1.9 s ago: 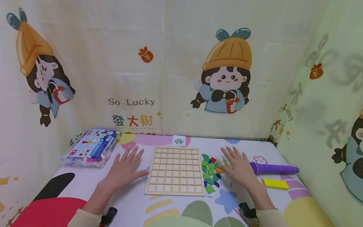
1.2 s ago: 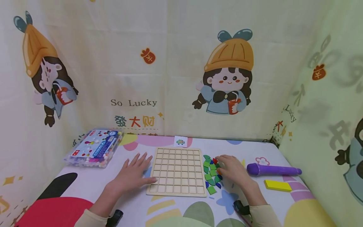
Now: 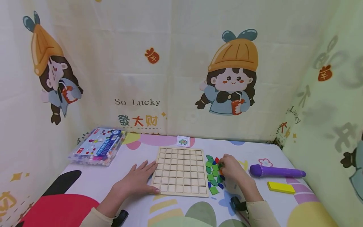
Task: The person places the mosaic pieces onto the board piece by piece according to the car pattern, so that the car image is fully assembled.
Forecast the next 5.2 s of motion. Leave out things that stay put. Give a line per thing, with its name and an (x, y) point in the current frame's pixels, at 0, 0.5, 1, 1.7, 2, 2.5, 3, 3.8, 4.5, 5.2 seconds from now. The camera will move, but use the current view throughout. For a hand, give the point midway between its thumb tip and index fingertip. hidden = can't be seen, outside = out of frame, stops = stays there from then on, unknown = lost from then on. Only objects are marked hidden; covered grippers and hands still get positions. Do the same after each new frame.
dark green quarter-circle tile: (220, 166) (220, 165) (216, 163) (196, 161) (189, 160) (177, 159) (174, 161) stops
right hand: (221, 170) (221, 169) (220, 164) (197, 161) (190, 161) (178, 159) (175, 160) (175, 164) (193, 162) (209, 165)

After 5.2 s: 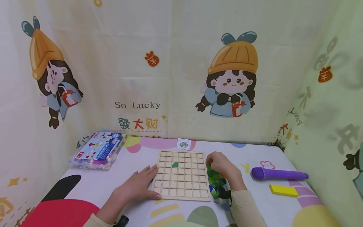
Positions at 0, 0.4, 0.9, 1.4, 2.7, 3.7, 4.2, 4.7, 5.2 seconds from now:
light green square tile: (210, 167) (210, 167) (210, 167) (209, 165) (186, 163) (181, 165) stops
right hand: (210, 168) (211, 169) (211, 168) (210, 166) (186, 163) (182, 166) (183, 167) (192, 164) (201, 160)

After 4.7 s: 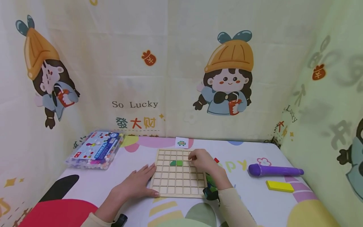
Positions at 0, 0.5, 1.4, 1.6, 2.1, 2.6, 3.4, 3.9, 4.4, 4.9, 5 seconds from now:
dark green quarter-circle tile: hidden hidden (206, 158) (206, 157) (206, 157) (206, 157) (192, 160) (186, 162) stops
right hand: (190, 162) (199, 158) (207, 159) (206, 160) (206, 160) (207, 159) (192, 161) (185, 163) (184, 165) (189, 164) (192, 163)

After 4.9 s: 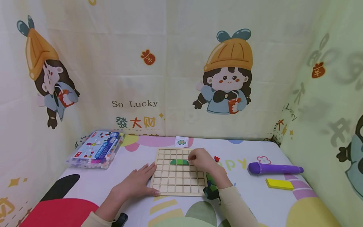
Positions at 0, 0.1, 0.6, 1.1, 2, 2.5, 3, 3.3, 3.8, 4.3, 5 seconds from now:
dark green quarter-circle tile: hidden hidden (209, 164) (208, 162) (205, 160) (189, 163) (176, 167) (171, 168) (165, 168) stops
right hand: (189, 163) (192, 161) (206, 159) (209, 163) (202, 161) (186, 163) (175, 166) (170, 167) (165, 168) (170, 166) (211, 164)

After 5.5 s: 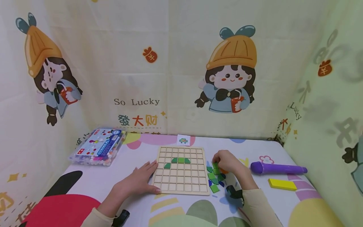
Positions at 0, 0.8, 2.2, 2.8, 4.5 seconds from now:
light green square tile: (216, 165) (213, 162) (173, 165) stops
right hand: (217, 166) (215, 162) (174, 164) (173, 168) (219, 167)

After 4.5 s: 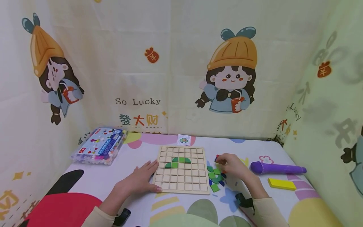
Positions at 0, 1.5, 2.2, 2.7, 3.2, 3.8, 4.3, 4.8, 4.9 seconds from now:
orange square tile: (223, 169) (219, 164) (200, 164) (188, 163) (182, 164) stops
right hand: (220, 167) (220, 165) (200, 164) (188, 163) (182, 163) (181, 169) (187, 169) (198, 162) (203, 160)

